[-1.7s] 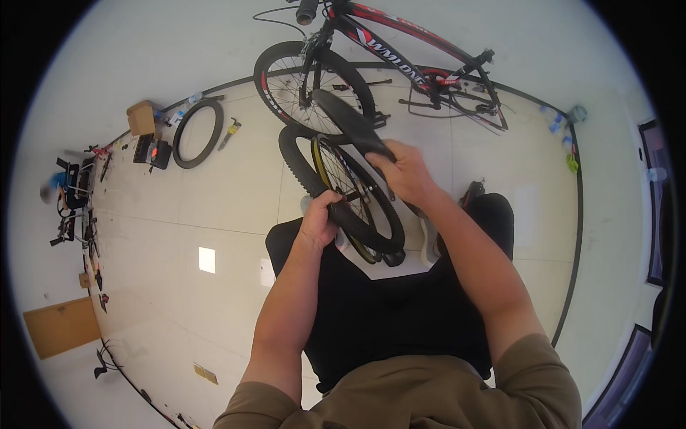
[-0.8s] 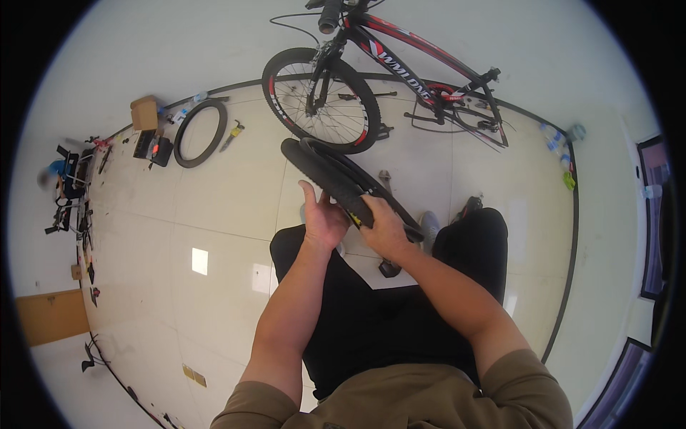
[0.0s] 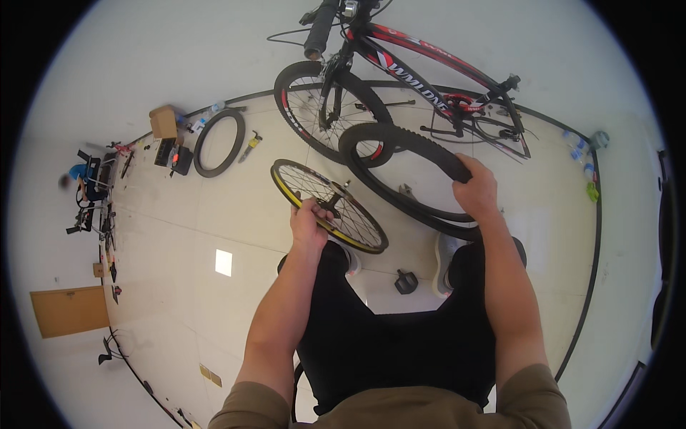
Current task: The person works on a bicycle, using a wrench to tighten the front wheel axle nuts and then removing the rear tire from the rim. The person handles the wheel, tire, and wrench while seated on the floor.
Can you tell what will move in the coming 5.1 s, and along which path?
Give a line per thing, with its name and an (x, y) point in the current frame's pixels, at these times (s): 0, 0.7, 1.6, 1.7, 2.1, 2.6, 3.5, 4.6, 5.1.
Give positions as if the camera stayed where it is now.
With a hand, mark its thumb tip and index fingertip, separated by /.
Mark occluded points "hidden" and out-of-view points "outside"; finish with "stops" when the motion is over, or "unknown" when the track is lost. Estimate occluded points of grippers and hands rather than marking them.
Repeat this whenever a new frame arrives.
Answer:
spoked wheel rim with yellow tape: (329, 205) (324, 155) (336, 140) stops
black knobby bicycle tire: (413, 172) (455, 176) (469, 187) (457, 188) (389, 191) (357, 241) (347, 255) (355, 250) (363, 242)
black inner tube: (402, 196) (439, 189) (460, 163) (451, 161) (396, 233) (365, 218) (355, 227) (370, 219) (366, 218)
left hand: (314, 198)/(305, 194) (287, 117)/(296, 123) (330, 173)/(328, 171) (322, 194)/(318, 192) (277, 210)/(312, 216) (321, 212)/(335, 207) (327, 226)/(342, 224) (347, 232)/(350, 227) (362, 229)/(363, 228)
right hand: (460, 180)/(457, 155) (517, 190)/(505, 169) (551, 192)/(532, 167) (541, 188)/(520, 161) (453, 185)/(426, 161) (391, 262)/(383, 245) (371, 249)/(369, 245) (365, 266)/(362, 257) (377, 256)/(374, 250)

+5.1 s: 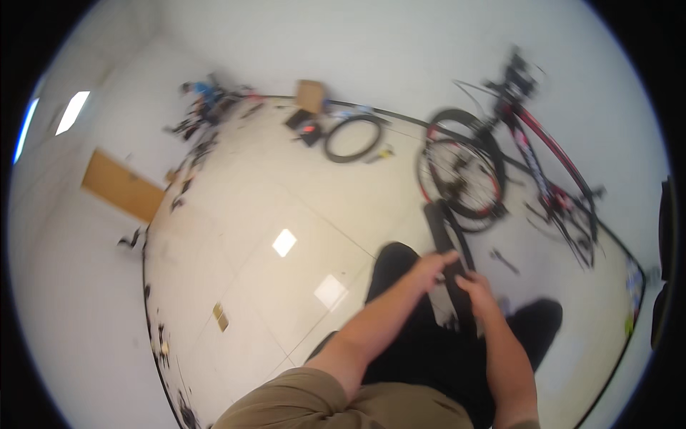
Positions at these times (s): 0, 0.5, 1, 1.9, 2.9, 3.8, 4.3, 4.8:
black knobby bicycle tire: (450, 263) (456, 257) (435, 261) (435, 288) (423, 279) (429, 278) (434, 279) (427, 285)
black inner tube: (461, 245) (458, 245) (467, 244) (464, 263) (462, 266) (468, 268) (474, 268) (472, 272)
left hand: (456, 251)/(454, 253) (458, 244)/(456, 247) (427, 244)/(435, 247) (421, 272)/(438, 276) (415, 270)/(425, 278) (424, 285)/(429, 279) (435, 296)/(438, 287) (416, 255)/(431, 263)
right hand: (457, 277)/(454, 274) (464, 271)/(461, 268) (436, 278)/(440, 274) (435, 310)/(437, 301) (423, 305)/(423, 294) (435, 297)/(431, 298) (440, 280)/(436, 280) (433, 292)/(428, 290)

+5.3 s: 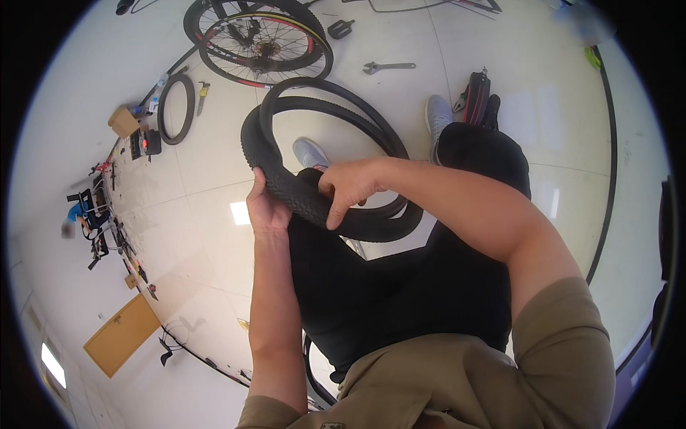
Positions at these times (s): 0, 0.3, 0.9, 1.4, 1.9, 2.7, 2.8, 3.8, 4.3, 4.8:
black knobby bicycle tire: (300, 197) (299, 199) (301, 198) (300, 196) (296, 195) (292, 183) (292, 182) (291, 178) (301, 186) (289, 193)
black inner tube: (330, 129) (330, 132) (329, 128) (332, 128) (330, 126) (343, 116) (343, 115) (342, 119) (336, 118) (338, 129)
left hand: (254, 169)/(270, 157) (244, 171)/(260, 159) (243, 165)/(259, 152) (246, 165)/(261, 152) (265, 177)/(294, 168) (344, 216)/(331, 203) (344, 215)/(331, 202) (320, 196)/(329, 180) (338, 211)/(340, 194) (250, 170)/(278, 164)
right hand: (331, 225)/(333, 205) (341, 227)/(341, 204) (335, 226)/(337, 209) (338, 228)/(334, 209) (322, 222)/(329, 207) (305, 204)/(317, 195) (304, 203)/(316, 195) (294, 187)/(308, 179) (292, 176)/(296, 178) (304, 214)/(303, 202)

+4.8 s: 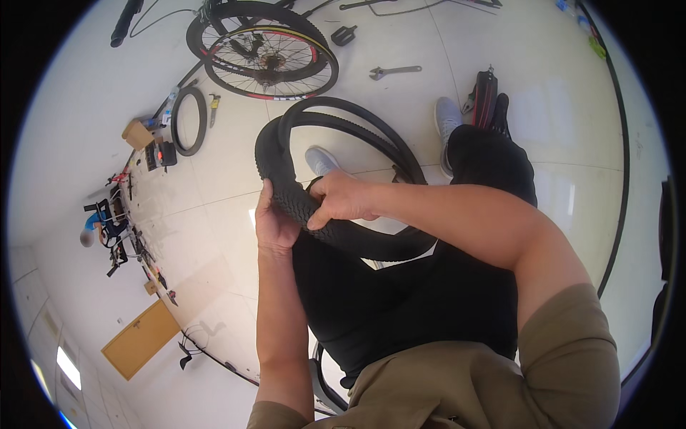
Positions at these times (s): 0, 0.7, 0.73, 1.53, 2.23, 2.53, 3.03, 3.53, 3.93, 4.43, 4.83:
black knobby bicycle tire: (300, 204) (298, 192) (299, 191) (307, 202) (304, 190) (300, 196) (305, 198) (309, 205) (297, 191) (300, 203) (296, 205)
black inner tube: (345, 139) (316, 131) (320, 130) (323, 138) (325, 129) (324, 140) (328, 136) (330, 140) (322, 137) (327, 141) (330, 144)
left hand: (262, 182)/(289, 175) (314, 207)/(317, 186) (318, 208)/(320, 186) (339, 231)/(333, 205) (332, 224)/(327, 202) (300, 204)/(303, 196) (283, 193)/(304, 182) (276, 190)/(295, 180) (290, 197)/(309, 181) (261, 184)/(292, 172) (266, 185)/(280, 175)
right hand: (314, 224)/(313, 212) (320, 185)/(316, 188) (316, 180)/(313, 183) (326, 200)/(316, 201) (323, 212)/(318, 202) (327, 224)/(320, 211) (329, 224)/(323, 213) (333, 236)/(331, 219) (307, 205)/(318, 202) (312, 213)/(316, 203) (312, 209)/(319, 209)

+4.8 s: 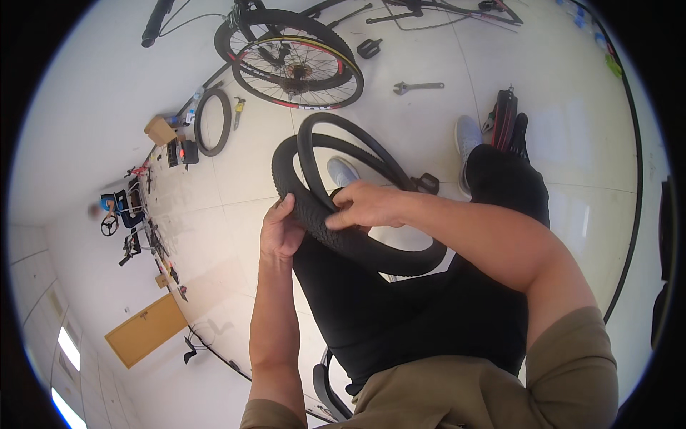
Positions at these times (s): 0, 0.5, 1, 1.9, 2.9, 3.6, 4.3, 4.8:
black knobby bicycle tire: (316, 217) (314, 199) (322, 198) (328, 194) (315, 204) (322, 190) (323, 197) (327, 193)
black inner tube: (352, 159) (338, 142) (345, 140) (356, 135) (347, 135) (335, 137) (335, 148) (332, 141)
left hand: (287, 195)/(301, 186) (312, 204)/(313, 190) (335, 212)/(325, 193) (370, 231)/(360, 204) (286, 188)/(310, 184) (357, 224)/(354, 205) (313, 189)/(316, 177) (329, 193)/(320, 174)
right hand: (332, 222)/(338, 222) (355, 211)/(355, 213) (365, 234)/(365, 228) (335, 204)/(338, 203) (343, 241)/(339, 224) (344, 188)/(343, 190) (349, 192)/(342, 187) (354, 199)/(341, 198)

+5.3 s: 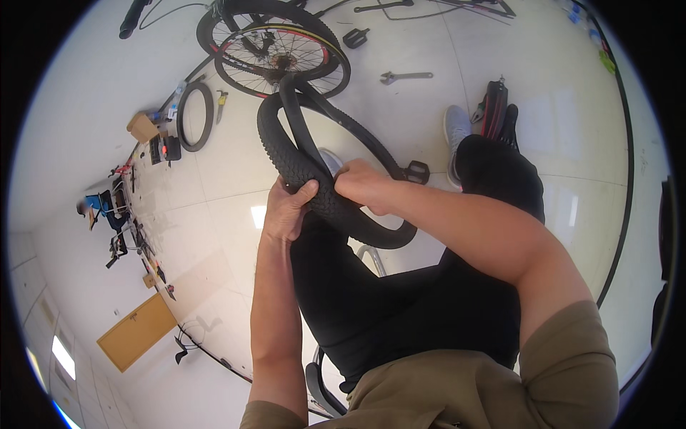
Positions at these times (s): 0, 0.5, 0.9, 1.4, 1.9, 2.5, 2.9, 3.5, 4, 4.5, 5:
black knobby bicycle tire: (314, 186) (315, 178) (318, 183) (321, 185) (320, 202) (318, 203) (318, 206) (318, 194) (321, 190) (326, 179) (303, 183)
black inner tube: (316, 139) (319, 133) (320, 133) (317, 135) (316, 143) (316, 144) (313, 135) (315, 125) (324, 128) (325, 102) (302, 129)
left hand: (317, 181)/(310, 167) (307, 172)/(316, 161) (286, 164)/(308, 156) (291, 169)/(309, 161) (302, 194)/(311, 180) (296, 181)/(306, 170) (308, 186)/(311, 172) (314, 181)/(306, 159) (323, 188)/(316, 166) (352, 205)/(333, 171) (358, 228)/(346, 202)
right hand: (342, 184)/(336, 187) (342, 177)/(334, 177) (344, 180)/(339, 178) (345, 181)/(341, 177) (325, 178)/(330, 180) (330, 187)/(335, 190) (328, 197)/(334, 204) (335, 192)/(328, 199) (354, 198)/(345, 205) (310, 158)/(310, 153) (323, 205)/(334, 181)

